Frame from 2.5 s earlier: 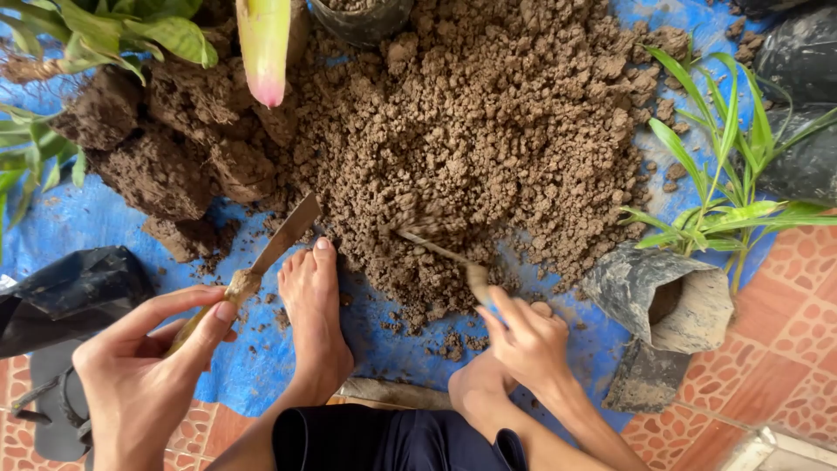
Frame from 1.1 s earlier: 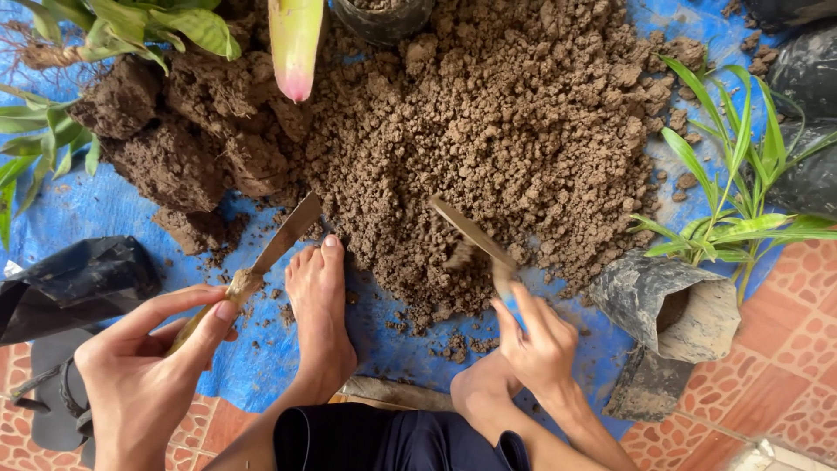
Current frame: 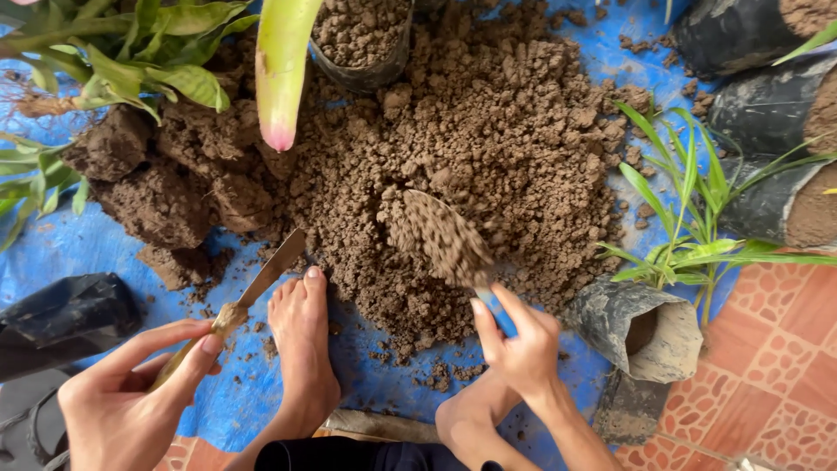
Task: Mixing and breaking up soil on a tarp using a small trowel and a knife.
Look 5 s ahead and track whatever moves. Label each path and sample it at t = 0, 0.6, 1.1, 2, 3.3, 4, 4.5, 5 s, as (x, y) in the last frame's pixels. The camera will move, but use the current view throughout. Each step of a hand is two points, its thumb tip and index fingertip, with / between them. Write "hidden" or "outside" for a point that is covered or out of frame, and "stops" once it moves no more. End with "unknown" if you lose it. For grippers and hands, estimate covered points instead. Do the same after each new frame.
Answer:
small trowel with blue handle: (464, 255) (471, 291) (444, 264) (519, 310) (519, 317) (450, 261) (481, 282) (442, 258)
knife with wooden handle: (243, 302) (258, 296) (251, 302) (263, 299) (260, 300) (256, 297) (257, 300) (250, 302)
left hand: (208, 351)/(201, 335) (222, 348)/(216, 326) (219, 348)/(210, 329) (231, 341)/(219, 323) (229, 339)/(219, 326) (226, 337)/(215, 325) (226, 341)/(215, 323) (218, 344)/(209, 329)
right hand: (477, 306)/(483, 282) (481, 343)/(490, 318) (461, 286)/(453, 303) (524, 373)/(529, 347) (529, 382)/(532, 356) (467, 308)/(470, 284) (496, 340)/(504, 320) (451, 275)/(442, 294)

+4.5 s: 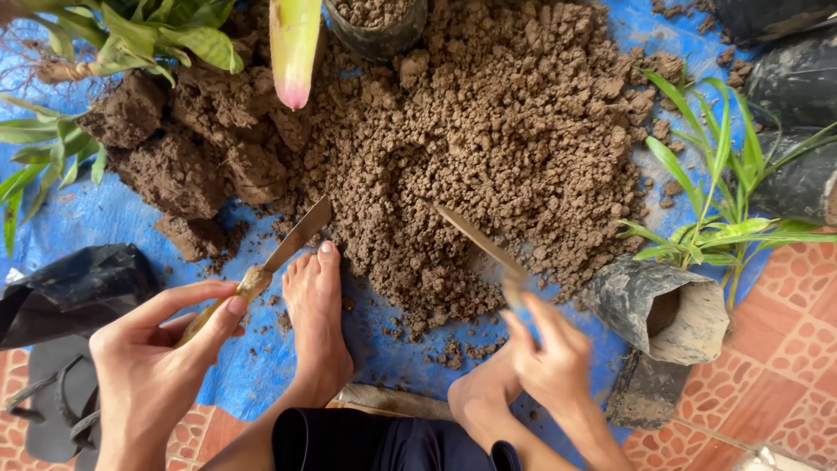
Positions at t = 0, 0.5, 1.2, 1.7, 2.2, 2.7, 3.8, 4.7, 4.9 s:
small trowel with blue handle: (497, 255) (457, 230) (508, 281) (533, 285) (477, 224) (500, 261) (487, 267) (465, 228) (496, 228)
left hand: (237, 309)/(226, 291) (229, 312)/(220, 297) (232, 307)/(221, 292) (226, 310)/(216, 296) (232, 307)/(222, 292) (232, 306)/(223, 288) (237, 311)/(227, 294) (220, 316)/(210, 297) (228, 305)/(224, 287)
right hand: (512, 314)/(520, 294) (466, 248)/(456, 268) (504, 314)/(507, 303) (554, 334)/(541, 339) (495, 280)/(506, 255) (513, 327)/(524, 302) (495, 303)/(502, 301) (487, 279)/(488, 253) (514, 296)/(529, 275)

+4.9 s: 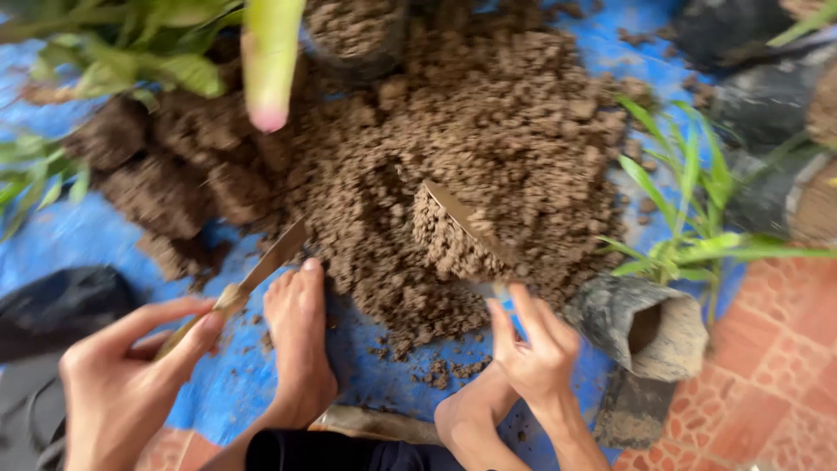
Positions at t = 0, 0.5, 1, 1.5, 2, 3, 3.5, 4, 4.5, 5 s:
small trowel with blue handle: (473, 238) (511, 274) (442, 236) (466, 238) (538, 301) (508, 276) (505, 275) (474, 234) (463, 261) (464, 211)
knife with wooden handle: (245, 288) (241, 296) (238, 296) (243, 294) (227, 305) (224, 309) (219, 311) (232, 301) (235, 302) (241, 300)
left hand: (210, 329)/(205, 311) (213, 337)/(203, 320) (206, 340)/(199, 326) (211, 335)/(204, 325) (191, 351)/(187, 342) (193, 352)/(186, 342) (185, 356)/(178, 342) (200, 346)/(191, 336) (202, 346)/(193, 331) (209, 341)/(204, 330)
right hand: (495, 303)/(508, 282) (533, 350)/(533, 325) (446, 256)/(443, 277) (483, 300)/(490, 279) (569, 369)/(571, 347) (507, 319)/(502, 318) (520, 308)/(512, 304) (489, 293)/(499, 271) (473, 318)/(475, 297) (476, 285)/(484, 263)

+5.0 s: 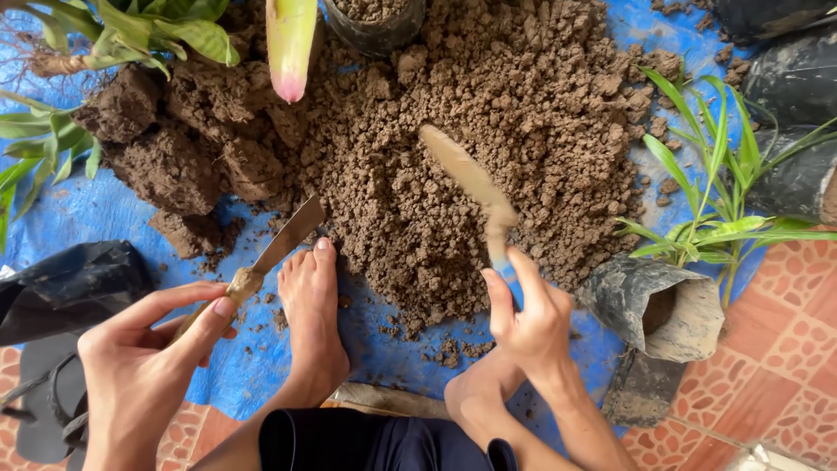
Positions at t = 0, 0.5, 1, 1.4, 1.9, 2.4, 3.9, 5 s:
small trowel with blue handle: (484, 196) (555, 300) (473, 222) (473, 259) (505, 250) (469, 218) (481, 303) (460, 260)
right hand: (491, 272)/(501, 250) (570, 360)/(574, 349) (483, 273)/(496, 249) (485, 302)/(492, 292) (516, 317)/(524, 292) (473, 228)/(462, 243) (477, 324)/(483, 313) (474, 315)/(487, 319)

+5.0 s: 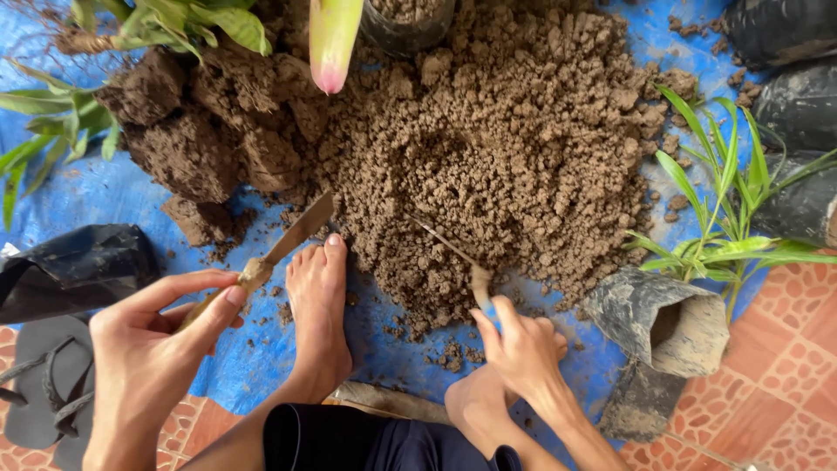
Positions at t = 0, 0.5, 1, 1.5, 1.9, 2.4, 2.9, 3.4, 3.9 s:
small trowel with blue handle: (467, 259) (482, 356) (437, 298) (451, 368) (452, 266) (473, 309) (548, 307) (463, 247) (496, 246)
right hand: (479, 314)/(492, 317) (486, 349)/(503, 364) (483, 334)/(498, 342) (483, 344)/(498, 343) (486, 304)/(503, 302) (490, 333)/(504, 320) (591, 353)/(569, 355) (482, 265)/(470, 284) (502, 310)/(513, 286)

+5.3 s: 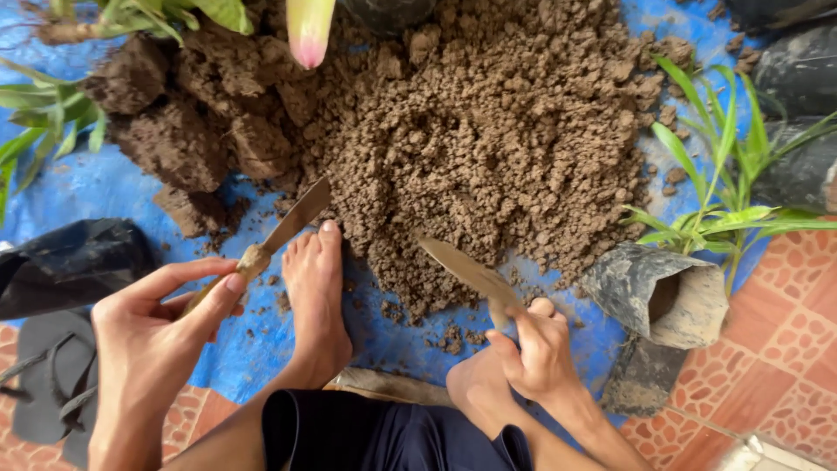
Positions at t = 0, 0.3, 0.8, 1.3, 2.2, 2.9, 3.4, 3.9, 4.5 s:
small trowel with blue handle: (480, 279) (467, 258) (484, 227) (559, 267) (513, 238) (482, 228) (572, 235) (496, 223) (482, 228)
knife with wooden handle: (265, 250) (265, 250) (269, 254) (261, 261) (269, 258) (283, 265) (271, 266) stops
left hand: (237, 286)/(230, 268) (237, 286)/(230, 269) (240, 290)/(231, 274) (233, 299)/(224, 283) (241, 292)/(233, 274) (252, 303)/(249, 285) (241, 304)/(236, 284) (245, 300)/(240, 281) (247, 297)/(241, 280)
right hand: (489, 332)/(496, 309) (494, 315)/(505, 299) (502, 300)/(516, 293) (582, 343)/(588, 323) (514, 296)/(533, 285) (488, 290)/(488, 292) (530, 302)/(525, 302) (492, 284)/(499, 306) (477, 292)/(494, 315)

